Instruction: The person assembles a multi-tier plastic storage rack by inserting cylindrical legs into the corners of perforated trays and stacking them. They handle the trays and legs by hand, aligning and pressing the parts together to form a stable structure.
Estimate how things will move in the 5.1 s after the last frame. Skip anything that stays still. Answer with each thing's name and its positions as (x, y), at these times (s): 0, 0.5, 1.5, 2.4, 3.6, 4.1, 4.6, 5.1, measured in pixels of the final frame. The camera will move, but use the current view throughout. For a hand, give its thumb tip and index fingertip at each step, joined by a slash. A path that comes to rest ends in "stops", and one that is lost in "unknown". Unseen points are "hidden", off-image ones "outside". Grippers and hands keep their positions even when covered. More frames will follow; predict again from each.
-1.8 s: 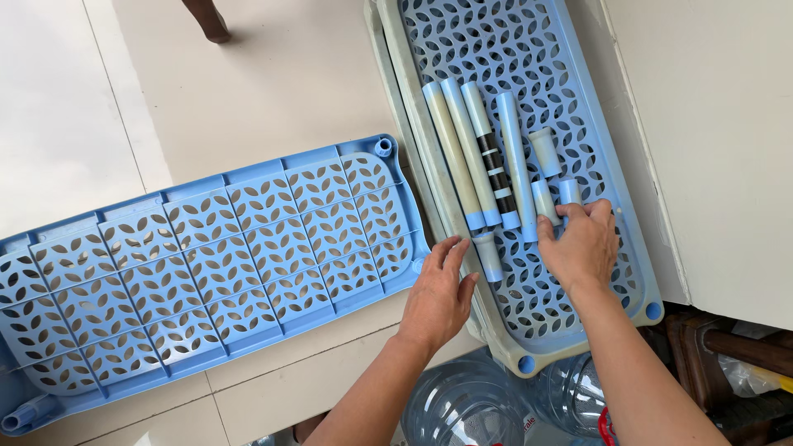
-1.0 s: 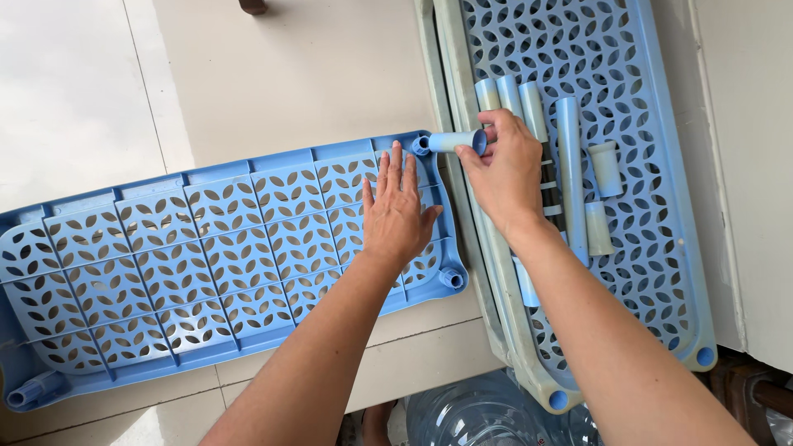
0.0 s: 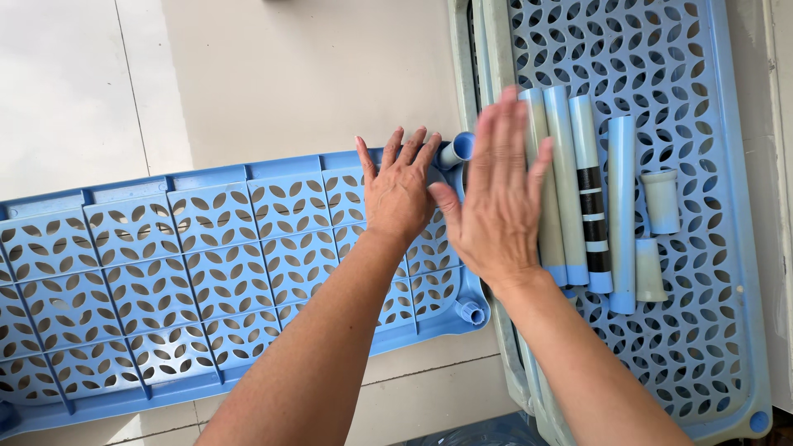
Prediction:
short plastic leg: (649, 269) (649, 269) (550, 287) (480, 297) (480, 297) (470, 300) stops
short plastic leg: (556, 331) (556, 331) (556, 331) (556, 331) (556, 331) (556, 331) (556, 331) (543, 313)
left hand: (426, 184)/(435, 131) (438, 182)/(433, 131) (473, 315)/(474, 270) (472, 311)/(471, 270) (470, 307)/(476, 277) (471, 305)/(469, 276) (465, 306)/(463, 277) (367, 324)/(365, 287)
right hand: (429, 174)/(492, 102) (407, 194)/(450, 119) (558, 314)/(580, 286) (474, 310)/(495, 284) (466, 326)/(501, 275) (474, 356)/(520, 295) (580, 276)/(591, 269) (528, 311)/(585, 287)

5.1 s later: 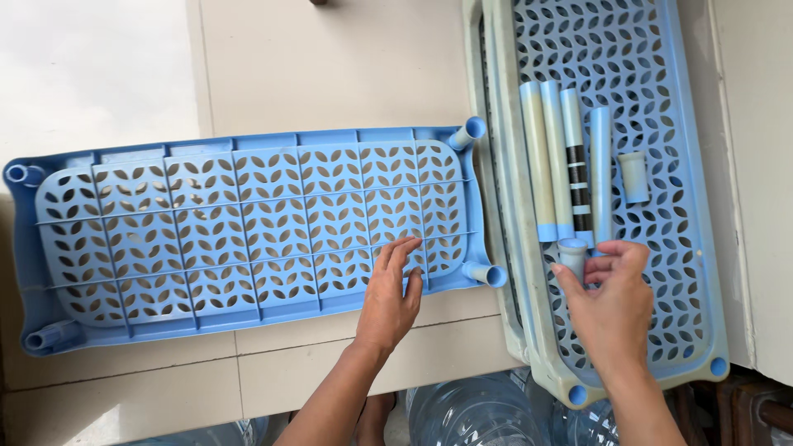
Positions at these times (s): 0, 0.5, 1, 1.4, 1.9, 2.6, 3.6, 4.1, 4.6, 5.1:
short plastic leg: (571, 260) (191, 204) outside outside outside stops
short plastic leg: (633, 177) hidden hidden hidden hidden hidden (630, 213) (502, 212) (91, 321) (3, 356)
left hand: (416, 272)/(417, 240) (149, 251)/(126, 219) (66, 211)/outside (83, 214)/outside (86, 218)/outside (71, 188)/outside (405, 247)/(394, 211) (330, 261)/(315, 232) (24, 391)/outside outside
right hand: (554, 269)/(603, 250) (178, 218)/(203, 175) outside outside outside outside (632, 226)/(657, 219) (480, 240)/(491, 218) (9, 382)/(30, 332) outside

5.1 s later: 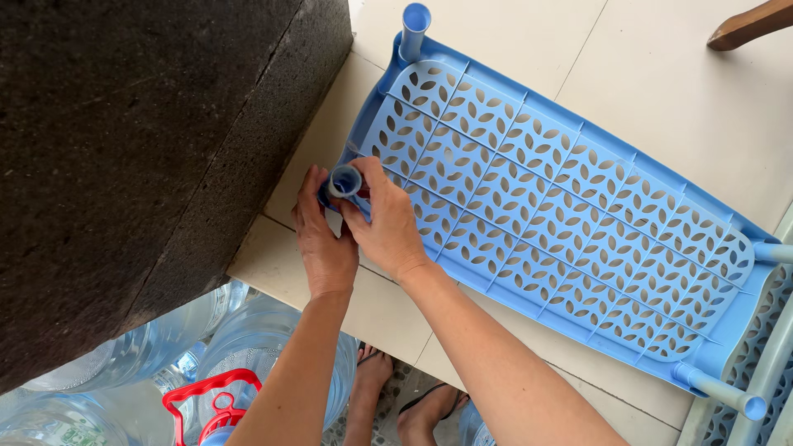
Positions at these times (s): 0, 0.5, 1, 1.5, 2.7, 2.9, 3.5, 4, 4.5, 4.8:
blue perforated tray: (554, 213) (554, 213) (554, 213) (554, 213) (528, 218) (529, 212) (529, 215) (524, 226) (543, 242) (543, 242)
short plastic leg: (343, 183) (322, 195) (322, 195) (322, 195) hidden hidden hidden hidden hidden hidden
left hand: (348, 214)/(316, 167) (348, 213)/(305, 172) (349, 211)/(298, 175) (354, 210)/(307, 171) (447, 266)/(434, 268) (454, 270)/(442, 276) (456, 272)/(442, 279) (454, 278)/(432, 283) (645, 300)/(633, 262) (679, 305)/(675, 269)
right hand: (340, 201)/(351, 174) (313, 235)/(330, 170) (292, 262)/(302, 169) (433, 281)/(465, 236) (603, 158)/(589, 136) (578, 149)/(572, 116) (551, 255)/(602, 209) (569, 262)/(616, 221) outside (782, 382)/outside

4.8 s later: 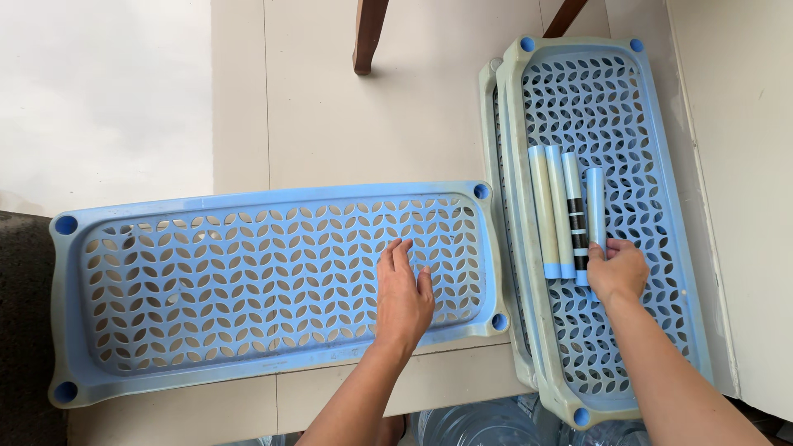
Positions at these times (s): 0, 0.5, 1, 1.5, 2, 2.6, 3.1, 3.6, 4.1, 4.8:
long blue tube: (596, 223) (514, 194) (175, 226) outside outside outside outside (29, 201) (20, 219) (20, 219)
left hand: (424, 269)/(407, 241) (373, 253)/(354, 228) (153, 269)/(116, 247) (137, 293)/(68, 263) (147, 304)/(84, 263) (131, 288)/(79, 255) (126, 281)/(77, 251) (153, 286)/(77, 240) (214, 262)/(205, 245) (471, 258)/(469, 248)
right hand: (595, 246)/(610, 244) (515, 218)/(528, 206) (238, 245)/(246, 227) (60, 230)/(60, 228) outside outside outside (24, 247)/(38, 222) (341, 225)/(350, 207) (532, 236)/(565, 222)

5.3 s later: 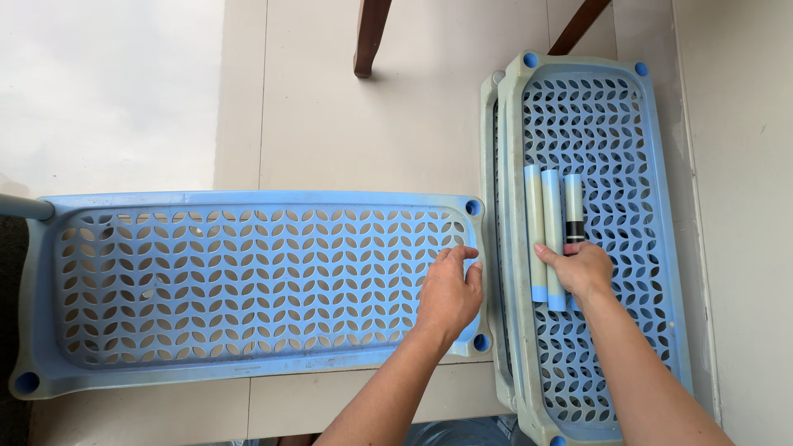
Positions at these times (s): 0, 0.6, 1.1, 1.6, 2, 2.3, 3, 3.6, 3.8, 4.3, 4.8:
long cream tube with blue ends: (553, 238) (301, 245) (8, 337) outside outside outside (5, 398) (5, 398) (5, 398) hidden hidden
long cream tube with blue ends: (535, 230) (535, 230) (535, 230) (535, 230) (535, 230) (535, 230) (535, 230) (527, 223) (524, 220) (537, 193) (499, 197)
left hand: (475, 265)/(471, 254) (237, 305)/(236, 283) outside (12, 425)/outside (30, 431)/outside (33, 425)/outside (80, 421)/(26, 432) (397, 275)/(383, 244) (445, 260)/(436, 221) (456, 257)/(450, 198) (456, 270)/(451, 199)
right hand: (537, 247)/(566, 252) (290, 269)/(290, 267) outside outside outside outside outside (525, 235)/(540, 229) (517, 236)/(539, 229) (514, 196)/(511, 197) (474, 209)/(481, 191)

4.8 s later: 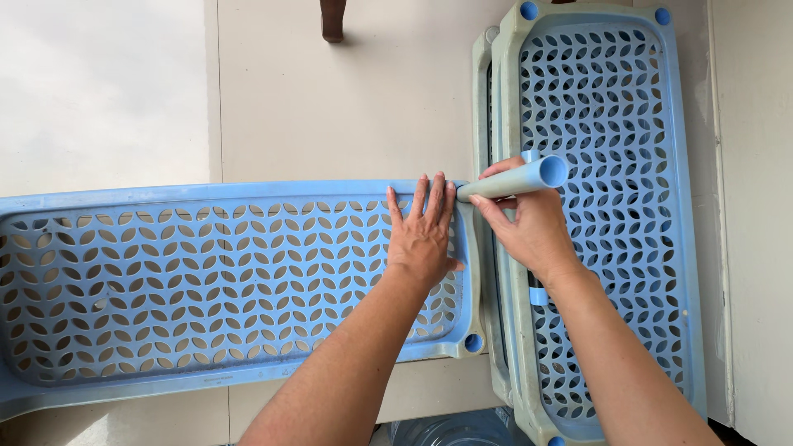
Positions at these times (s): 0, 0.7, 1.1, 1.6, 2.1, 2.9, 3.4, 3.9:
blue perforated tray with faded rim: (601, 217) (601, 217) (601, 217) (601, 217) (601, 217) (601, 217) (621, 237) (661, 266)
long tube with black tape bands: (537, 275) (537, 275) (540, 241) (597, 325) (562, 398) (563, 418) stops
left hand: (460, 271)/(448, 182) (460, 271)/(449, 184) (477, 314)/(473, 254) (483, 379)/(485, 346) (482, 367)/(497, 321) (459, 362)/(503, 324) (541, 265)/(501, 221) (588, 269)/(521, 239)
right hand: (477, 196)/(485, 172) (458, 207)/(493, 186) (528, 262)/(553, 253) (549, 330)/(537, 326) (502, 374)/(515, 354) (547, 383)/(564, 343) (668, 307)/(700, 302) (716, 320)/(732, 311)

